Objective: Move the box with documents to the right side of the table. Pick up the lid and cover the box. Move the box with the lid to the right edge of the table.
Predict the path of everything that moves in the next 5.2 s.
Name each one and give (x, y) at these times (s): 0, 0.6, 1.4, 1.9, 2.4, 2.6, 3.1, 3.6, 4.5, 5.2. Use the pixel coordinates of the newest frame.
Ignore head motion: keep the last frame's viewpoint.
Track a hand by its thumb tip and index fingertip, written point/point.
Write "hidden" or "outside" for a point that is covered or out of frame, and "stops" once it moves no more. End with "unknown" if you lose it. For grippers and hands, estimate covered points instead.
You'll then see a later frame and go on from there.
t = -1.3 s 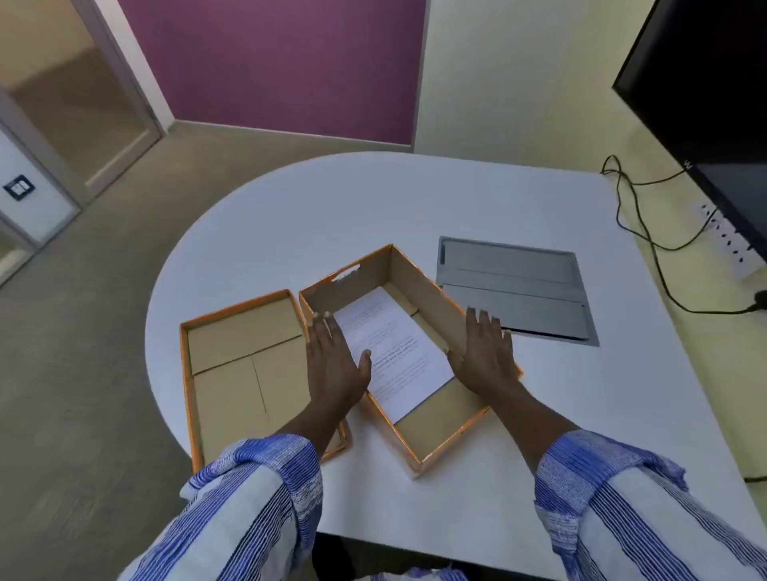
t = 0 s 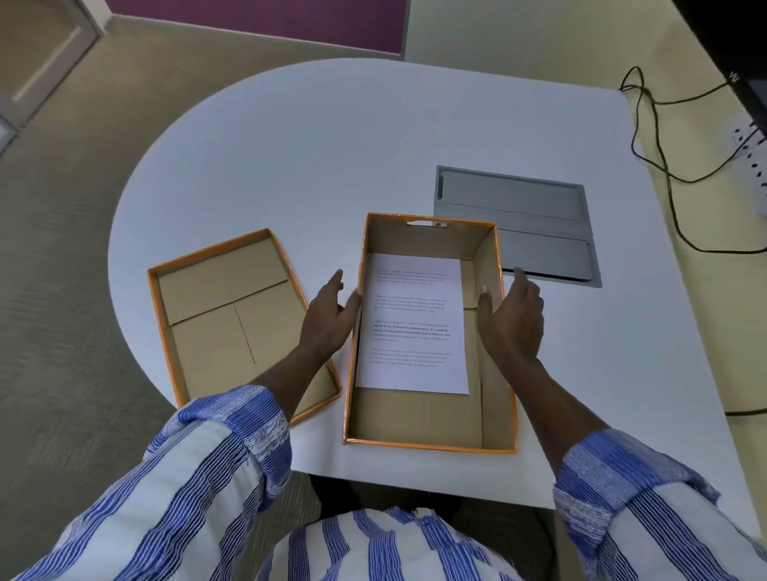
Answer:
orange box lid: (237, 326) (235, 338) (195, 289) (247, 175) (416, 47) (444, 112) (457, 289) (440, 325) (435, 337) (433, 331)
left hand: (358, 290)/(338, 270) (227, 343)/(214, 336) (264, 311)/(255, 313) (254, 230)/(258, 221) (350, 126)/(321, 105) (352, 167)/(342, 152) (368, 313)/(363, 322) (365, 360)/(350, 363) (398, 439)/(364, 407) (386, 277)/(359, 294)
right hand: (485, 294)/(516, 275) (281, 308)/(301, 281) (270, 301)/(271, 308) (288, 178)/(283, 201) (447, 136)/(437, 166) (503, 151)/(478, 176) (511, 275)/(524, 291) (485, 313)/(504, 320) (479, 443)/(498, 381) (490, 275)/(482, 302)

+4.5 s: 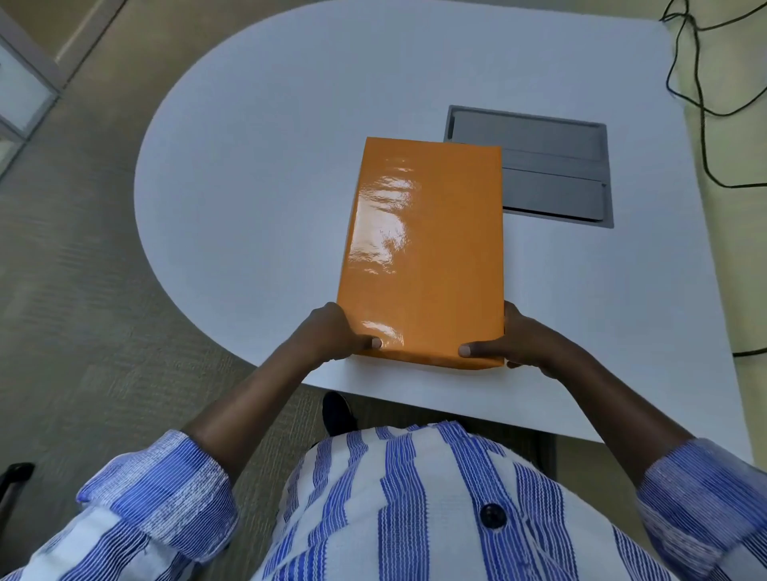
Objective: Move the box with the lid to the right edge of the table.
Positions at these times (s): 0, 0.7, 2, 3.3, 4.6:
orange cardboard box: (422, 270) (427, 229) (524, 226) (699, 294) (757, 315)
orange box lid: (424, 249) (425, 245) (506, 243) (666, 296) outside
left hand: (385, 342)/(357, 319) (380, 193)/(358, 217) (439, 222)/(452, 234) (561, 256)/(576, 273) (604, 275)/(590, 280)
right hand: (462, 350)/(489, 302) (485, 193)/(479, 227) (571, 218)/(550, 238) (592, 284)/(620, 250) (618, 283)/(650, 250)

